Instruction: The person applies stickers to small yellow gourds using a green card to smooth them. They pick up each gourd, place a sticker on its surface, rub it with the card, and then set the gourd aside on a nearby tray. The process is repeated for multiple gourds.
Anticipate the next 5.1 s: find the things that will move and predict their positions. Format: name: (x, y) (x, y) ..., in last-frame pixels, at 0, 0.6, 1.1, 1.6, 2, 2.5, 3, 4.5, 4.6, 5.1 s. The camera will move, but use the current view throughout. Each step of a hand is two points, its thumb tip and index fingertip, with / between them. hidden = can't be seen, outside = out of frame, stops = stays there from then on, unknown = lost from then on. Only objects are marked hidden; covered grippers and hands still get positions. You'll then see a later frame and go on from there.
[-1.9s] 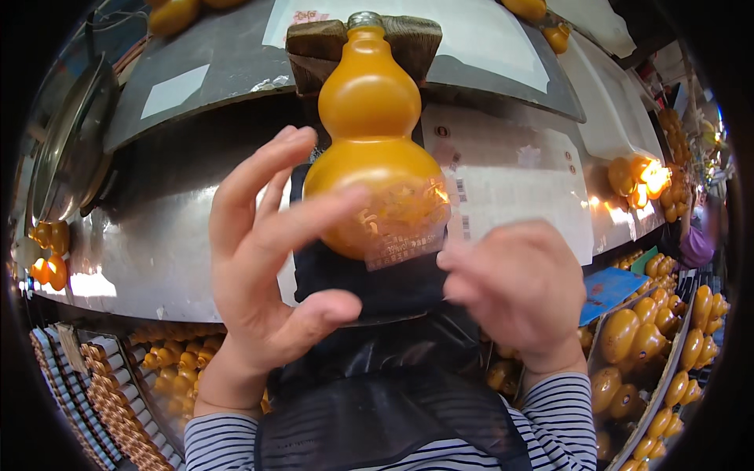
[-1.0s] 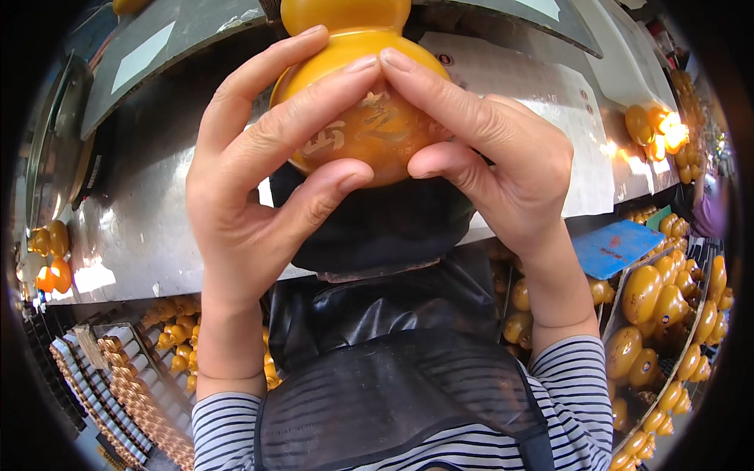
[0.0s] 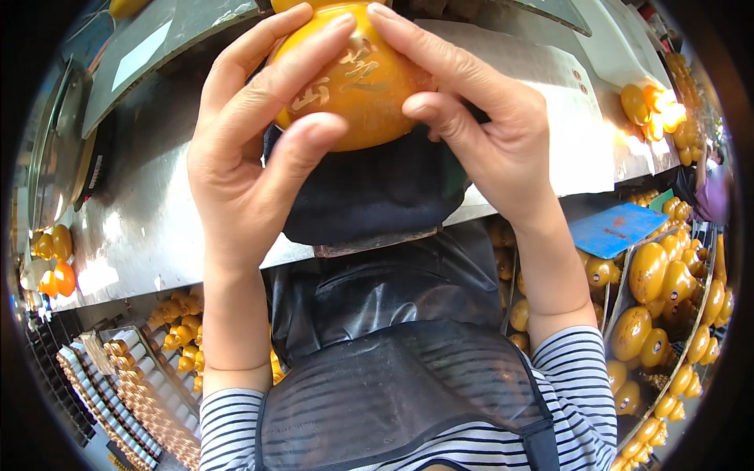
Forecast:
yellow gourd bottle: (350, 41) (342, 34) (339, 38) (339, 38) (336, 49) (335, 32) (337, 33) (342, 34) (338, 38) (325, 35)
green smoothing card: (454, 177) (472, 166) (484, 159) (524, 126) hidden hidden hidden (474, 51) (455, 78) (414, 169)
clear sticker with gold characters: (357, 73) (359, 82) (358, 89) (358, 89) (359, 104) (358, 89) (358, 88) (359, 73) (353, 74) (339, 67)
left hand: (336, 135)/(310, 33) (338, 117)/(325, 42) (370, 208)/(254, 40) (364, 184)/(262, 37) (335, 169)/(283, 51) (377, 168)/(332, 54) (334, 145)/(316, 55) (355, 134)/(298, 32) (302, 98)/(283, 19) (274, 69)/(280, 12)
right hand: (404, 117)/(391, 23) (398, 126)/(396, 36) (451, 87)/(449, 40) (496, 45)/(463, 36) (400, 138)/(378, 46) (403, 137)/(393, 46) (404, 144)/(391, 46) (462, 49)/outside (450, 121)/(472, 70) (424, 215)/(406, 169)

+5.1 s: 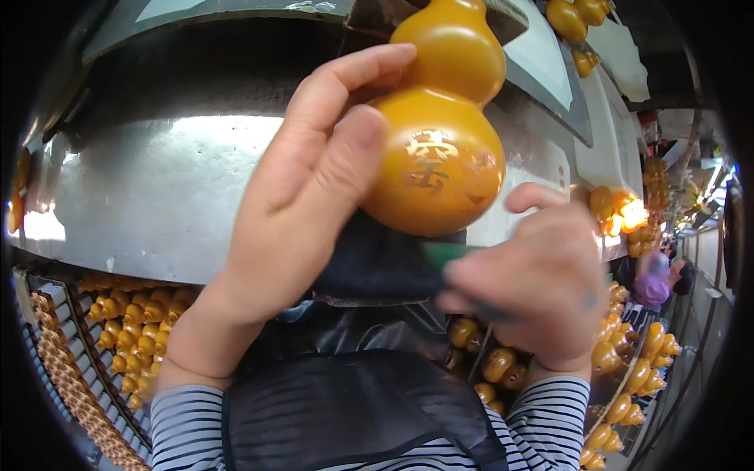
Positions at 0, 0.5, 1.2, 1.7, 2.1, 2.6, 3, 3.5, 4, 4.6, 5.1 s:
yellow gourd bottle: (438, 113) (417, 107) (435, 102) (434, 105) (441, 109) (438, 110) (437, 112) (452, 106) (424, 111) (446, 109) (448, 106)
green smoothing card: (459, 265) (446, 60) (532, 87) (499, 77) (579, 136) (583, 175) (508, 195) (444, 277) (483, 147) (450, 268) (502, 109)
clear sticker with gold characters: (454, 167) (445, 159) (457, 173) (463, 167) (469, 175) (469, 178) (457, 180) (447, 174) (406, 189) (450, 173) (447, 170)
left hand: (402, 137)/(397, 52) (445, 174)/(382, 46) (440, 220)/(377, 54) (434, 165)/(408, 64) (416, 108)/(425, 93) (421, 198)/(425, 96) (422, 161)/(419, 94) (470, 258)/(410, 82) (440, 247)/(366, 85) (388, 105)/(392, 82) (489, 191)/(400, 70)
right hand: (450, 299)/(462, 268) (419, 91)/(444, 37) (493, 94)/(515, 66) (471, 75)/(490, 40) (594, 121)/(586, 99) (593, 158)/(588, 139) (499, 229)/(528, 201) (456, 271)/(466, 260) (492, 175)/(516, 159) (441, 292)/(439, 312) (474, 96)/(496, 70)

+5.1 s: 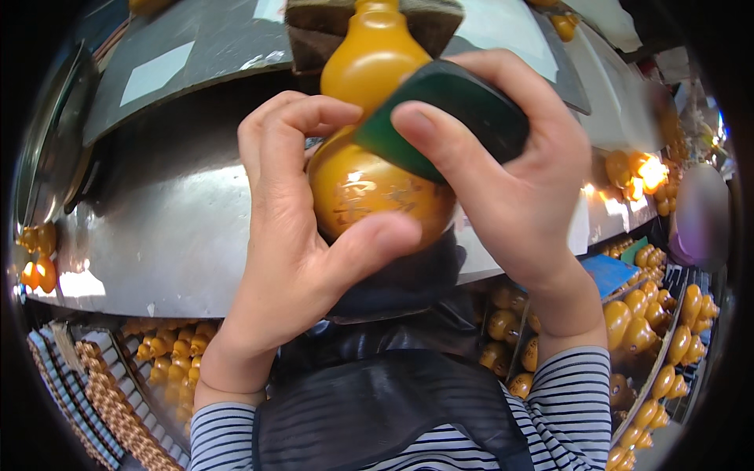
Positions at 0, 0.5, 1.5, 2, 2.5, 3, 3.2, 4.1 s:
yellow gourd bottle: (379, 139) (361, 140) (355, 131) (387, 139) (388, 122) (389, 122) (387, 126) (391, 146)
green smoothing card: (438, 121) (528, 186) hidden hidden (493, 149) (496, 137) (495, 131) (412, 8)
clear sticker with gold characters: (389, 203) (348, 216) (340, 189) (407, 220) (406, 205) (408, 203) (407, 209) (411, 226)
round blue and orange sticker: (447, 110) (447, 110) (433, 92) (413, 68) (396, 57) (395, 56) (394, 59) (398, 78)
left hand: (414, 223)/(341, 109) (303, 159)/(264, 95) (297, 76)/(304, 58) (362, 84)/(355, 62) (387, 83)/(349, 36) (382, 72)/(353, 39) (380, 70)/(353, 42) (413, 126)/(352, 42)
right hand: (404, 119)/(424, 82) (530, 180)/(525, 182) (519, 270)/(521, 258) (479, 151)/(428, 82) (415, 90)/(438, 81) (406, 74)/(440, 76) (403, 59)/(436, 73) (388, 14)/outside

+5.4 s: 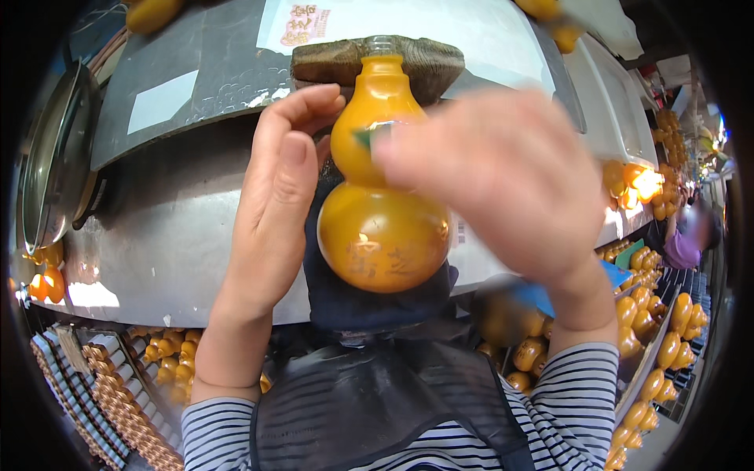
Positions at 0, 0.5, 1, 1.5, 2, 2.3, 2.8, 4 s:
yellow gourd bottle: (382, 191) (391, 180) (392, 175) (368, 176) (414, 267) (465, 309) (686, 351) hidden
green smoothing card: (368, 139) (478, 198) (427, 276) (448, 225) (415, 216) (650, 334) (697, 366) (654, 106)
clear sticker with gold characters: (396, 261) (393, 226) (396, 209) (368, 228) hidden hidden hidden hidden
round blue and orange sticker: hidden (391, 113) (402, 107) (364, 120) hidden hidden hidden hidden
left hand: (289, 124)/(335, 97) (333, 199)/(328, 127) (366, 256)/(355, 174) (343, 260)/(324, 178) (230, 132)/(283, 108) (254, 165)/(338, 128) (260, 140)/(321, 131) outside
right hand: (424, 163)/(403, 139) (481, 183)/(490, 161) (422, 307)/(417, 314) (450, 208)/(462, 176) (380, 156)/(404, 117) (491, 268)/(512, 243) unknown

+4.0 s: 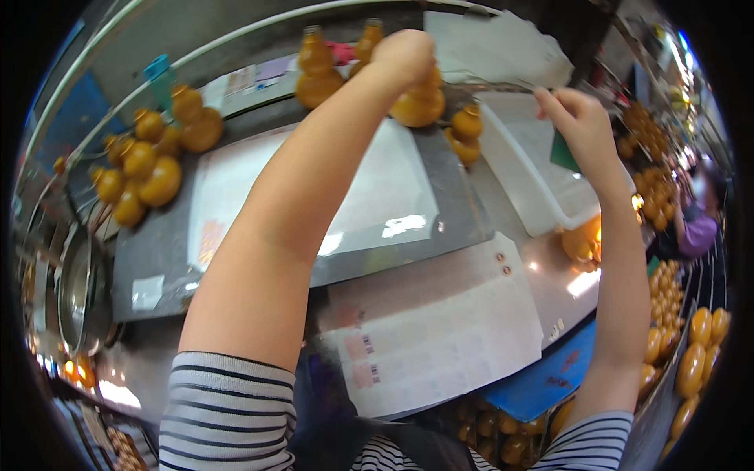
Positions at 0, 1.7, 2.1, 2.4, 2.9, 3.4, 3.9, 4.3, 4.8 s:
yellow gourd bottle: (417, 94) (78, 280) (77, 279) (80, 277) (93, 277) (98, 273) (83, 272) (70, 274) (74, 292)
green smoothing card: (565, 151) hidden hidden hidden hidden hidden (533, 356) (414, 369) (438, 285)
clear barcode sticker: (349, 318) (349, 318) (349, 318) (349, 318) (349, 318) (349, 318) (349, 318) (349, 318) (407, 263)
left hand: (428, 64)/(421, 58) (86, 272)/(84, 279) (84, 270)/(80, 278) (87, 276)/(80, 284) (74, 292)/(72, 301) (78, 288)/(76, 297) (68, 270)/(65, 276) (44, 258)/(43, 259) (30, 302)/(27, 286)

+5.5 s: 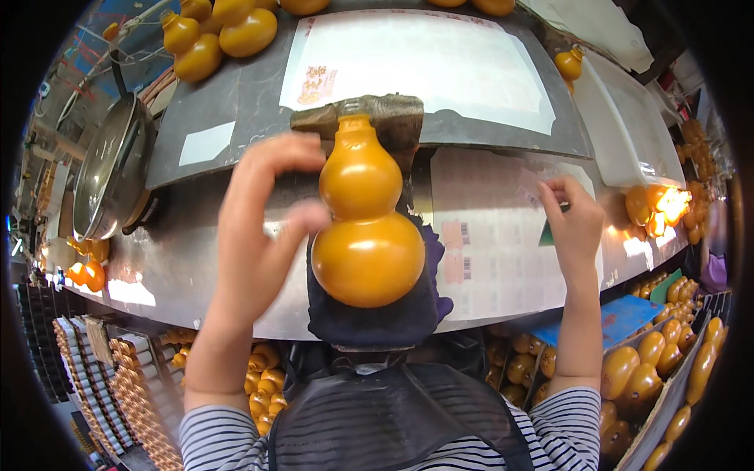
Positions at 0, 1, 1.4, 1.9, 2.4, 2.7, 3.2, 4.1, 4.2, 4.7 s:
yellow gourd bottle: (365, 221) (358, 220) (362, 220) (363, 220) (362, 224) (348, 231) (366, 221) (357, 225) (351, 229) (357, 214)
green smoothing card: (550, 228) hidden hidden hidden (412, 236) (398, 288) (438, 277) (473, 255) (420, 284) (331, 293)
clear barcode sticker: (535, 188) (369, 287) (369, 278) (365, 276) (357, 279) (342, 277) (372, 273) (358, 277) (349, 280) hidden
left hand: (337, 213)/(318, 154) (372, 298)/(360, 258) (378, 297)/(372, 243) (380, 304)/(369, 243) (407, 310)/(331, 188) (331, 336)/(343, 214) (378, 295)/(341, 219) (365, 299)/(341, 219) (330, 300)/(345, 215) (387, 308)/(354, 220)
right hand: (542, 186)/(548, 189) (412, 271)/(411, 241) (392, 295)/(386, 247) (398, 294)/(399, 234) (396, 237)/(388, 192) (391, 311)/(382, 310) (433, 263)/(449, 235) (447, 271)/(454, 246) (409, 315)/(401, 309) (345, 301)/(321, 272)

